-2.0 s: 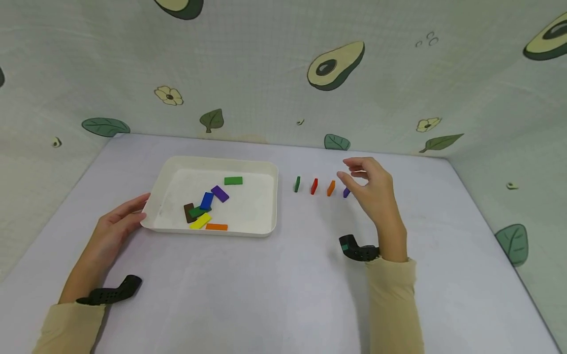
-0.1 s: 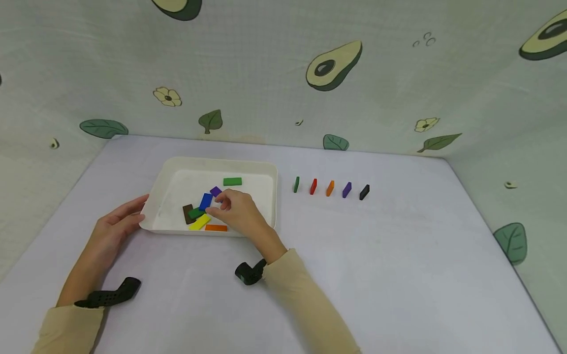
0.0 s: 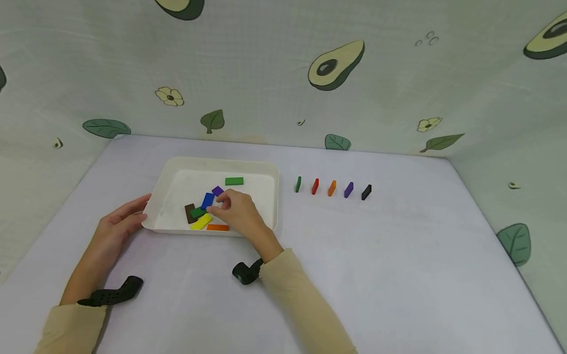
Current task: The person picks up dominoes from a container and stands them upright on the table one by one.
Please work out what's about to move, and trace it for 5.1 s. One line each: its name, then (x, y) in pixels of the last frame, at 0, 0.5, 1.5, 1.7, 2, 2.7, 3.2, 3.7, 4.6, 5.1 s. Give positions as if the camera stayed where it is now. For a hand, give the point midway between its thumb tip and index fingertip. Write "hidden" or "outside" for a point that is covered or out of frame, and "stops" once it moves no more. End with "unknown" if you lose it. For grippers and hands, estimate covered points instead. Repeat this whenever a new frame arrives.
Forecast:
blue domino: (207, 201) (209, 199) (208, 199) (206, 201) (204, 203) (206, 205) (212, 199) (235, 200) (304, 186) (339, 177)
right hand: (210, 208) (205, 208) (205, 209) (206, 213) (206, 212) (207, 203) (210, 198) (233, 199) (306, 183) (344, 171)

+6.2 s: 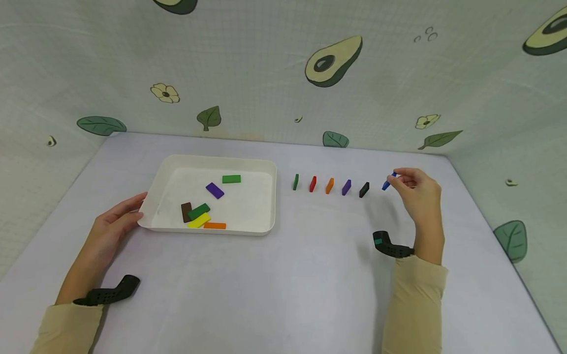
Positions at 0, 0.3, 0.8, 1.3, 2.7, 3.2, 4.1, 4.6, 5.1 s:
blue domino: (389, 182) (386, 187) (381, 191) stops
right hand: (397, 174) (394, 180) (390, 184) (392, 183) (390, 185) (390, 185) (394, 177) (392, 165) (364, 162)

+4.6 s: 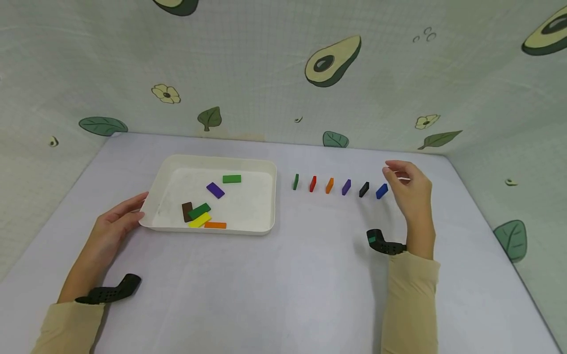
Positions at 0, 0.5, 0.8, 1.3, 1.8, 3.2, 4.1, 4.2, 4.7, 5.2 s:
purple domino: (215, 190) (215, 190) (215, 190) (215, 190) (215, 190) (215, 190) (216, 190) (215, 191) (216, 194) (227, 199)
right hand: (391, 165) (364, 161) (338, 166) (296, 181) (262, 197) (218, 196) (219, 196) (219, 196) (221, 195) (230, 197)

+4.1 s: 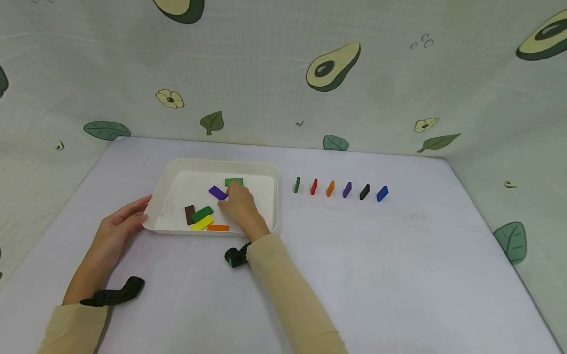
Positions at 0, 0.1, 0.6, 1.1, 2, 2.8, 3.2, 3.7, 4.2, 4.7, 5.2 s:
purple domino: (218, 193) (217, 193) (219, 196) (230, 202) (274, 194) (304, 197) (300, 201) stops
right hand: (222, 199) (222, 198) (223, 198) (232, 199) (280, 194) (308, 195) (303, 199) (300, 200) stops

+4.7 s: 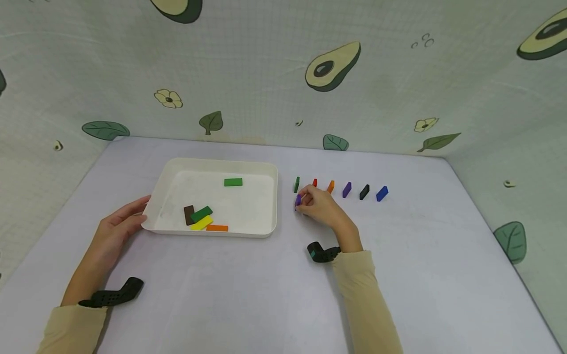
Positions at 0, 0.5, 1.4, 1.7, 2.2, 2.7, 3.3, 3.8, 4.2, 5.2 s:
right hand: (299, 205) (299, 205) (302, 199) (295, 198) (268, 207) (250, 216) (225, 220) (207, 222) stops

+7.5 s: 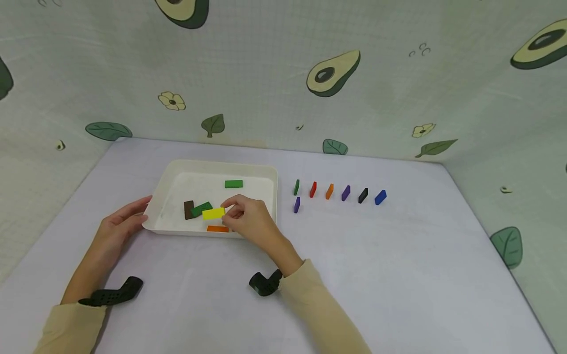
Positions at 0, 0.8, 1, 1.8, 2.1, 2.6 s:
yellow domino: (214, 213) (248, 202) (258, 196) (301, 185) (315, 186) (322, 194)
right hand: (221, 215) (255, 203) (266, 197) (311, 186) (323, 186) (329, 194)

